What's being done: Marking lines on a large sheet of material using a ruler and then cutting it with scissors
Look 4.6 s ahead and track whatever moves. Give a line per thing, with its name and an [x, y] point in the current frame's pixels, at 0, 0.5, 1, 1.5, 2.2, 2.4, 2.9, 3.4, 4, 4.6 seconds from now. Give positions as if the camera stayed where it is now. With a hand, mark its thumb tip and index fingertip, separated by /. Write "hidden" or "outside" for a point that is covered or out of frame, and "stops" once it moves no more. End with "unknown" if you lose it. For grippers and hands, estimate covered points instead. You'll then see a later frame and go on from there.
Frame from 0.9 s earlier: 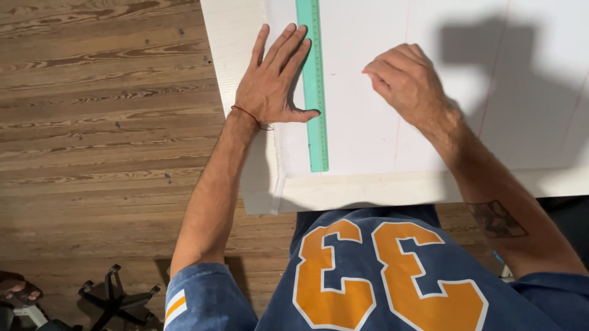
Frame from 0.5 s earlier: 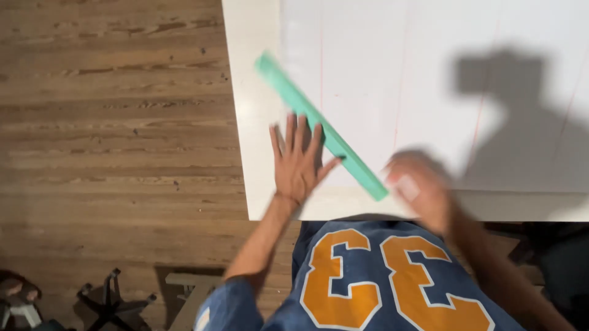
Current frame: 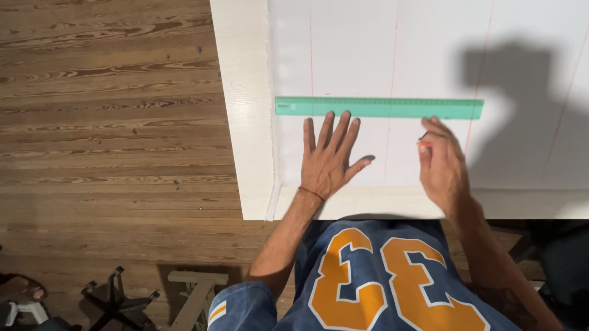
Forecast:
green plastic ruler: [379, 108] [384, 100] [386, 100] [386, 101] [385, 101] [391, 99] [384, 101] [380, 102] [381, 134] [434, 128]
small red marking chalk: [423, 143] [426, 131] [428, 130] [429, 130] [406, 110] hidden hidden hidden [530, 108] [551, 183]
left hand: [375, 161]/[360, 120] [376, 158]/[357, 114] [375, 161]/[356, 113] [376, 161]/[356, 112] [376, 161]/[355, 112] [375, 160]/[356, 113] [372, 159]/[351, 117] [374, 163]/[351, 112] [331, 155]/[332, 132] [362, 190]/[358, 175]
right hand: [421, 144]/[423, 142] [423, 131]/[424, 129] [429, 131]/[427, 132] [429, 131]/[426, 133] [413, 110]/[410, 106] [335, 92]/[337, 81] [320, 88]/[307, 90] [422, 89]/[399, 88] [535, 113]/[539, 105] [557, 179]/[570, 179]

